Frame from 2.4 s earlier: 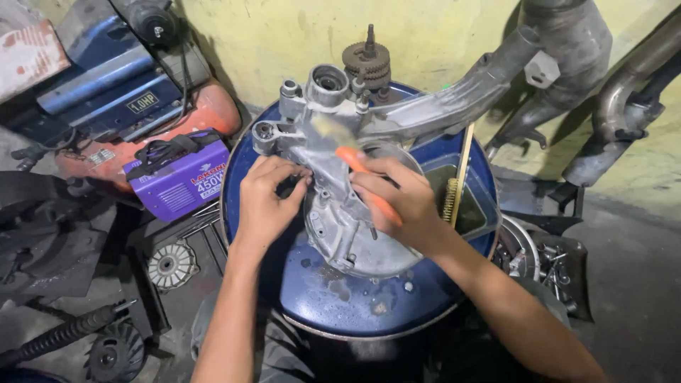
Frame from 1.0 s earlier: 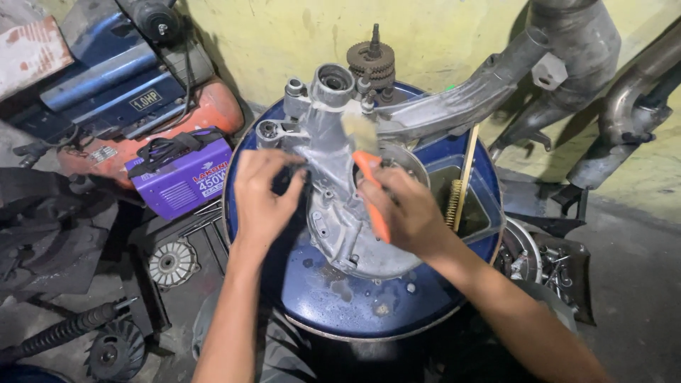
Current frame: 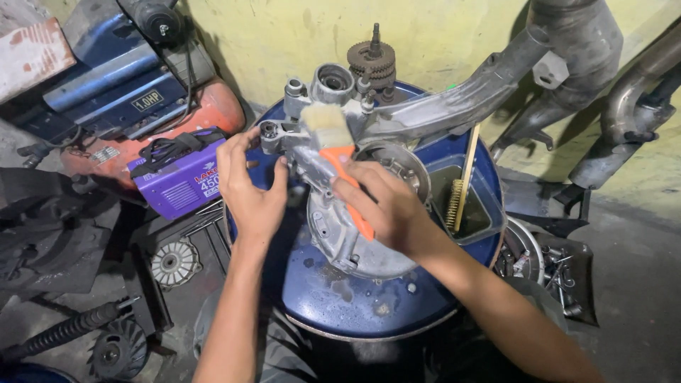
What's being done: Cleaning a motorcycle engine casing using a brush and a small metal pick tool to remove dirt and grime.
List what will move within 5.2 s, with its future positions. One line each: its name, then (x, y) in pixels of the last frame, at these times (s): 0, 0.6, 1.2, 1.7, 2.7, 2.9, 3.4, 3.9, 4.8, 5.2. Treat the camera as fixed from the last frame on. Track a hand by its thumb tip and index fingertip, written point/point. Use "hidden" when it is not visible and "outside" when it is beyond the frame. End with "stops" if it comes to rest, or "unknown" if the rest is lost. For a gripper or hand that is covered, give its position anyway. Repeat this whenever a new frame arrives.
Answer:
orange-handled paintbrush: (340, 166) (342, 189) (378, 158) (371, 171) (384, 163) (385, 163) (400, 155) (383, 190) (333, 182) (299, 180)
left hand: (282, 158)/(256, 127) (283, 161)/(274, 151) (282, 161)/(271, 150) (281, 161)/(270, 149) (280, 160)/(269, 149) (280, 160)/(269, 149) (280, 160)/(269, 150) (278, 160)/(266, 147) (270, 144)/(257, 133) (268, 146)/(256, 133)
right hand: (341, 191)/(335, 182) (340, 205)/(339, 195) (379, 177)/(372, 168) (369, 187)/(360, 179) (386, 160)/(389, 158) (384, 163)/(386, 161) (399, 156)/(408, 148) (380, 189)/(389, 179) (319, 215)/(316, 200) (294, 206)/(291, 196)

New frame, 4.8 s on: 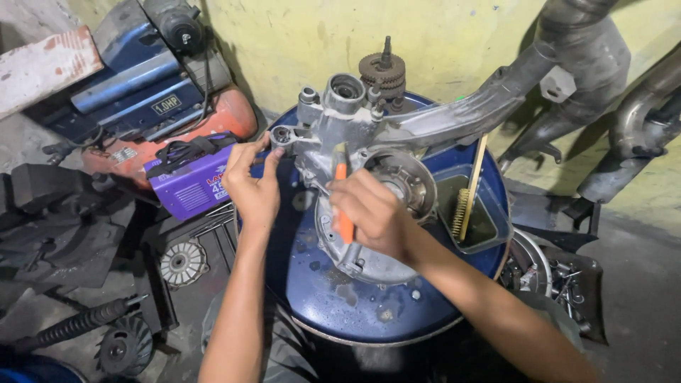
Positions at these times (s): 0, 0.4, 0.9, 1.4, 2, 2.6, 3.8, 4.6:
orange-handled paintbrush: (342, 184) (309, 181) (305, 184) (320, 165) (307, 122) (327, 147) (483, 166) (486, 176)
left hand: (282, 148)/(270, 137) (279, 149)/(269, 136) (266, 154)/(268, 138) (267, 154)/(269, 137) (267, 153)/(269, 139) (267, 153)/(268, 138) (271, 152)/(269, 138) (278, 153)/(267, 134)
right hand: (327, 216)/(325, 202) (304, 206)/(302, 196) (298, 208)/(293, 202) (306, 177)/(306, 170) (304, 120)/(311, 110) (316, 178)/(320, 167) (484, 160)/(499, 161) (487, 166)/(497, 167)

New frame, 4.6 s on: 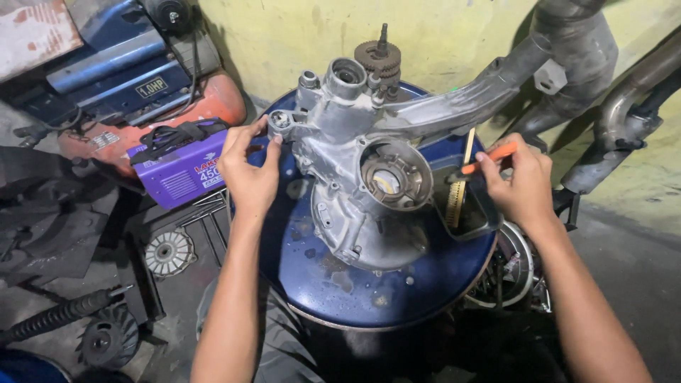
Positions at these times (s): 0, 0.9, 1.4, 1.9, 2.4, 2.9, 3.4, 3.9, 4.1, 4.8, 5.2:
orange-handled paintbrush: (481, 164) (383, 166) (382, 206) (387, 238) (374, 242) (355, 215) (352, 218) (366, 232) (371, 241) (362, 260) (373, 266)
right hand: (482, 155)/(492, 156) (377, 167)/(382, 165) (383, 229)/(380, 217) (391, 268)/(387, 262) (366, 271)/(375, 268) (352, 216)/(358, 214) (343, 218)/(355, 212) (361, 231)/(370, 235) (372, 238)/(374, 242) (361, 262)/(367, 265) (369, 267)/(381, 274)

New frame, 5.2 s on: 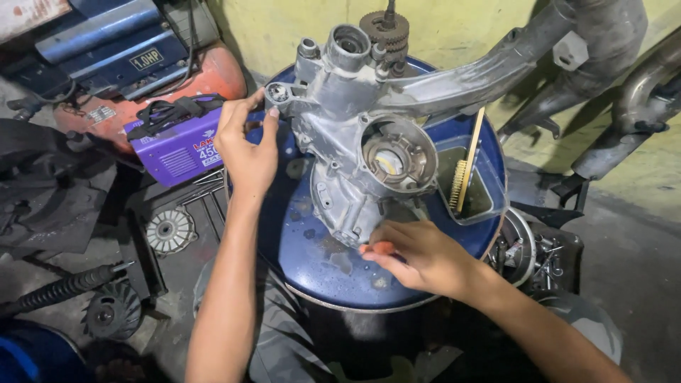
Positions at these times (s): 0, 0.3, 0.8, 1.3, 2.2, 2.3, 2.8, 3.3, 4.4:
orange-handled paintbrush: (372, 248) (381, 235) (380, 221) (372, 223) (344, 224) (348, 229) (395, 267) (396, 254) (417, 262)
left hand: (272, 110)/(262, 89) (271, 110)/(261, 89) (277, 115)/(261, 90) (291, 118)/(261, 86) (284, 109)/(261, 87) stops
right hand: (367, 249)/(380, 256) (377, 238)/(386, 248) (379, 225)/(380, 220) (361, 250)/(362, 223) (338, 227)/(331, 238) (343, 235)/(336, 245) (390, 285)/(393, 279) (397, 270)/(404, 274) (417, 276)/(414, 262)

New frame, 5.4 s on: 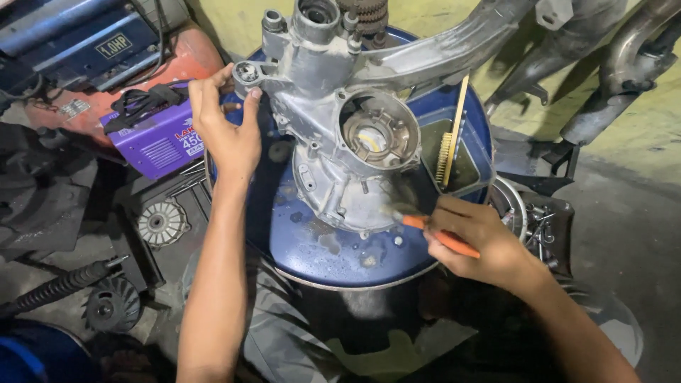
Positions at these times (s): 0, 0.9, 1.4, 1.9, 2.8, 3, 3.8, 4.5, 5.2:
orange-handled paintbrush: (426, 226) (420, 226) (377, 241) (346, 215) (324, 181) (321, 203) (316, 160) (280, 54) (240, 18)
left hand: (251, 90)/(233, 69) (254, 88)/(231, 65) (254, 89)/(230, 66) (248, 89)/(230, 66) (251, 87)/(229, 66) (252, 87)/(229, 66) (286, 130)/(230, 58) (243, 75)/(232, 66) (239, 80)/(232, 76)
right hand: (429, 237)/(432, 238) (415, 234)/(428, 242) (368, 241)/(372, 247) (337, 215)/(350, 241) (323, 209)/(325, 217) (328, 219)/(328, 225) (317, 176)/(315, 166) (270, 45)/(283, 46) outside

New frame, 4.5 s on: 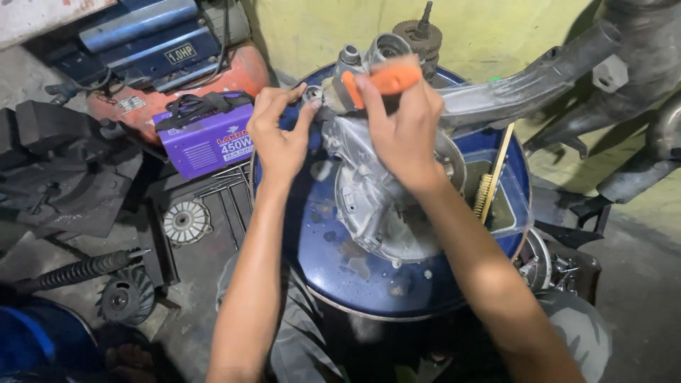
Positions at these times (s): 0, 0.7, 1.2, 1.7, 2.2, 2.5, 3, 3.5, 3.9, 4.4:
orange-handled paintbrush: (364, 87) (330, 51) (308, 107) (335, 133) (344, 146) (324, 147) (365, 141) (364, 142) (358, 112) (386, 127)
left hand: (315, 99)/(305, 89) (309, 103)/(303, 98) (300, 107)/(298, 108) (299, 108)/(297, 101) (289, 115)/(298, 100) (283, 117)/(299, 101) (318, 114)/(301, 96) (317, 107)/(299, 96) stops
right hand: (357, 78)/(367, 81) (316, 25)/(337, 36) (298, 105)/(313, 115) (342, 158)/(331, 155) (355, 166)/(354, 173) (345, 171)/(345, 177) (364, 173)/(373, 174) (366, 147)/(358, 152) (354, 135)/(355, 138) (374, 153)/(384, 156)

